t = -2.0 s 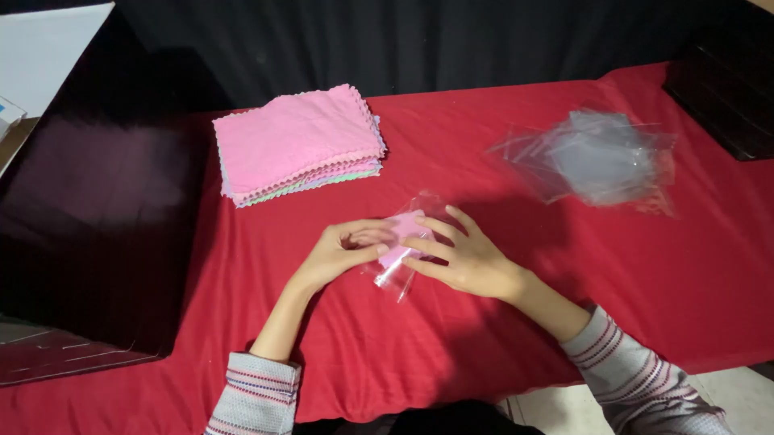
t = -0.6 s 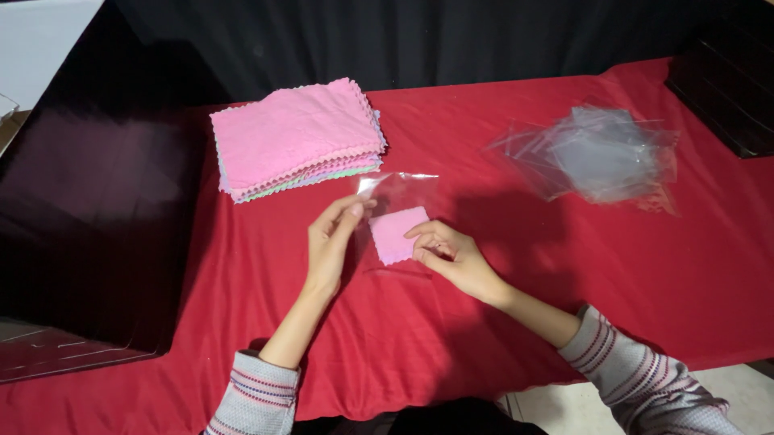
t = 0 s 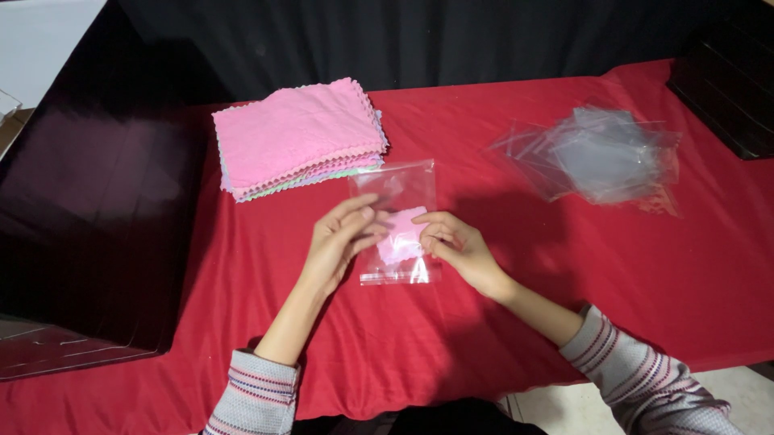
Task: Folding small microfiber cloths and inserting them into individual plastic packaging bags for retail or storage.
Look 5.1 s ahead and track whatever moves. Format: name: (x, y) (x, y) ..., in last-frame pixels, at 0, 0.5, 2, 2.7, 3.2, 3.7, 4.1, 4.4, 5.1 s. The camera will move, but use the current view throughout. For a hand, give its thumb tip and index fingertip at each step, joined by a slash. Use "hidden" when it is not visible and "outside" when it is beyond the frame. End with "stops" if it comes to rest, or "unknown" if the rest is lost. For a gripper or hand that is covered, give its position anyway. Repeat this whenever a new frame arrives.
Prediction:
small folded pink cloth: (403, 234) (403, 234) (416, 228) (415, 225) (410, 235) (403, 253) (404, 251) (411, 255) (395, 222)
clear plastic bag: (395, 222) (349, 217) (329, 204) (342, 208) (347, 207) (360, 201) (358, 204) (365, 209) (370, 208)
left hand: (372, 210)/(377, 197) (347, 205)/(341, 204) (324, 200)/(323, 188) (342, 200)/(348, 182) (373, 221)/(366, 182) (390, 240)/(381, 184) (382, 236)/(374, 182) (394, 242)/(389, 185) (351, 215)/(371, 185)
right hand: (427, 241)/(418, 220) (435, 213)/(456, 190) (426, 222)/(434, 205) (425, 221)/(433, 203) (417, 227)/(430, 201) (400, 241)/(418, 202) (420, 224)/(419, 214) (421, 225)/(425, 222) (421, 238)/(406, 220)

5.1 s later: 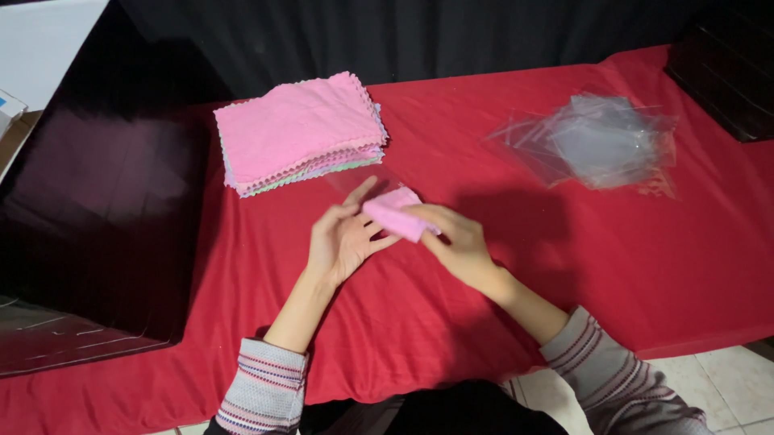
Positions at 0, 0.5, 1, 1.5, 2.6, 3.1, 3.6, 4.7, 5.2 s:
small folded pink cloth: (398, 214) (381, 235) (384, 228) (387, 224) (367, 226) (373, 222) (374, 217) (364, 208) (349, 202)
clear plastic bag: (373, 202) (361, 212) (366, 207) (368, 210) (353, 219) (364, 218) (373, 220) (371, 220) (362, 220)
left hand: (354, 209)/(374, 179) (327, 200)/(375, 183) (339, 203)/(386, 184) (342, 209)/(384, 197) (309, 192)/(357, 171) (313, 187)/(383, 178) (327, 207)/(396, 194) (323, 203)/(390, 190) (303, 195)/(373, 178)
right hand: (423, 230)/(408, 212) (395, 255)/(375, 245) (401, 251)/(377, 237) (409, 244)/(384, 231) (387, 274)/(364, 244) (377, 292)/(365, 239) (376, 301)/(369, 234) (378, 304)/(369, 237) (433, 209)/(434, 181)

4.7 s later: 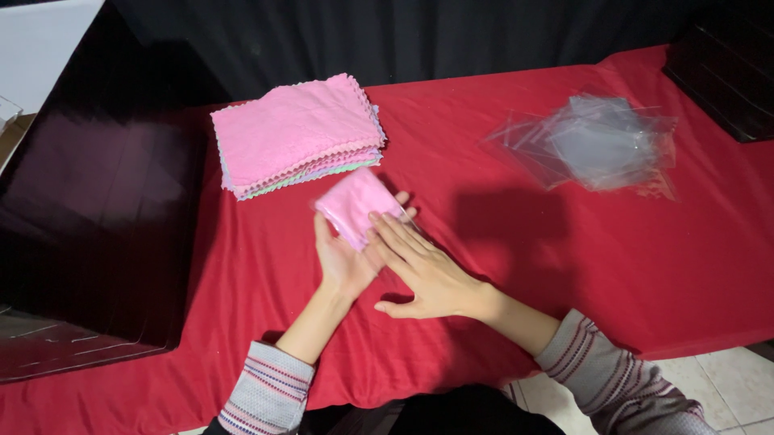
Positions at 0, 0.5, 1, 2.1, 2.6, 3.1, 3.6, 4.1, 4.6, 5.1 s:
small folded pink cloth: (360, 208) (345, 202) (398, 231) (397, 201) (389, 197) (402, 210) (404, 214) (388, 213) (388, 217) (400, 233)
clear plastic bag: (368, 220) (359, 220) (400, 252) (400, 222) (394, 221) (401, 233) (406, 194) (384, 190) (383, 194) (399, 208)
left hand: (319, 203)/(386, 190) (299, 195)/(370, 177) (366, 206)/(422, 218) (386, 215)/(385, 202) (373, 209)/(372, 193) (366, 203)/(377, 196) (392, 229)/(390, 193) (369, 204)/(375, 198) (360, 204)/(368, 201) (378, 212)/(384, 211)
right hand: (375, 305)/(365, 237) (430, 208)/(431, 180) (413, 222)/(410, 210) (417, 213)/(416, 202) (435, 204)/(450, 150) (430, 220)/(408, 201) (428, 213)/(427, 193) (413, 231)/(408, 211) (412, 232)/(407, 215) (423, 209)/(420, 204)

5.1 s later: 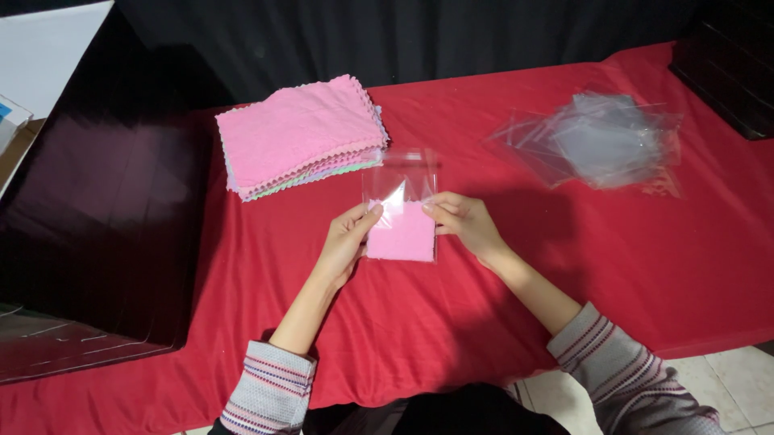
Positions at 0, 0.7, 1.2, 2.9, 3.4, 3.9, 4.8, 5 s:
small folded pink cloth: (402, 231) (386, 213) (389, 207) (299, 148) hidden hidden hidden hidden
clear plastic bag: (400, 207) (381, 188) (384, 184) (283, 121) hidden hidden hidden hidden
left hand: (380, 211)/(386, 209) (354, 201)/(364, 202) (357, 196)/(371, 195) (282, 183)/(268, 175) unknown
right hand: (424, 207)/(421, 203) (410, 237)/(406, 231) (414, 230)/(412, 228) (405, 252)/(394, 225) stops

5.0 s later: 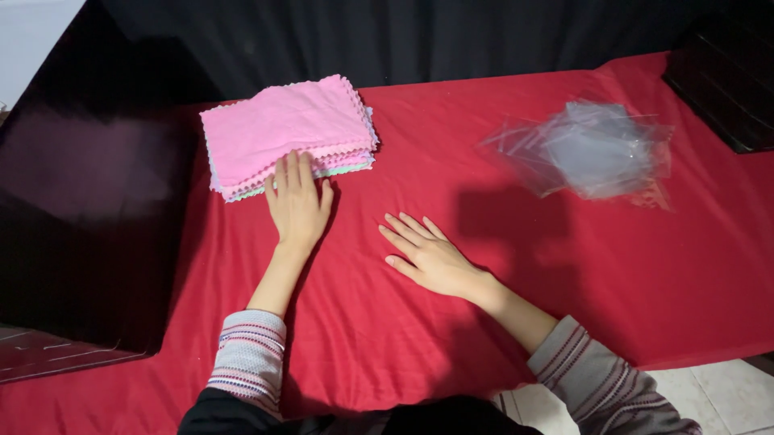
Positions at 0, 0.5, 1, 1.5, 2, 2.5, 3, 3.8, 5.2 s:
pink cloth with lavender back: (285, 127) (285, 127) (327, 94) (437, 139) (435, 137) (407, 224) (413, 223) (400, 222) (400, 222)
left hand: (324, 183)/(303, 154) (298, 164)/(259, 127) (368, 143)/(320, 79) (518, 210)/(481, 123) (453, 205)/(427, 128) (390, 289)/(391, 262) (340, 213)/(329, 203) (395, 221)/(384, 187) (384, 228)/(372, 196)
right hand: (391, 261)/(381, 231) (391, 261)/(381, 231) (387, 262)/(376, 224) (406, 234)/(405, 208) (466, 195)/(459, 192) (477, 173)/(456, 183) (465, 185)/(463, 182) (402, 223)/(399, 187) (422, 209)/(420, 184)

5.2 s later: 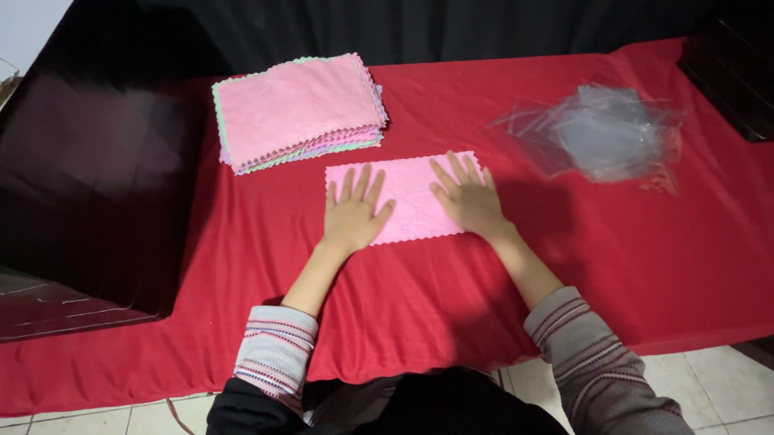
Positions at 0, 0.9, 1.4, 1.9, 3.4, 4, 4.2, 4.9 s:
pink cloth with lavender back: (409, 198) (412, 198) (406, 190) (407, 177) (404, 198) stops
left hand: (394, 205)/(383, 174) (398, 248)/(395, 220) (356, 216)/(363, 201) (328, 185)/(331, 180) (373, 187)/(365, 161) (366, 196)/(349, 170) (352, 191)/(335, 167) (375, 197)/(361, 170)
right hand: (433, 188)/(431, 163) (409, 234)/(403, 214) (432, 207)/(424, 203) (490, 179)/(485, 173) (439, 179)/(445, 143) (443, 183)/(447, 159) (455, 176)/(466, 151) (433, 189)/(432, 163)

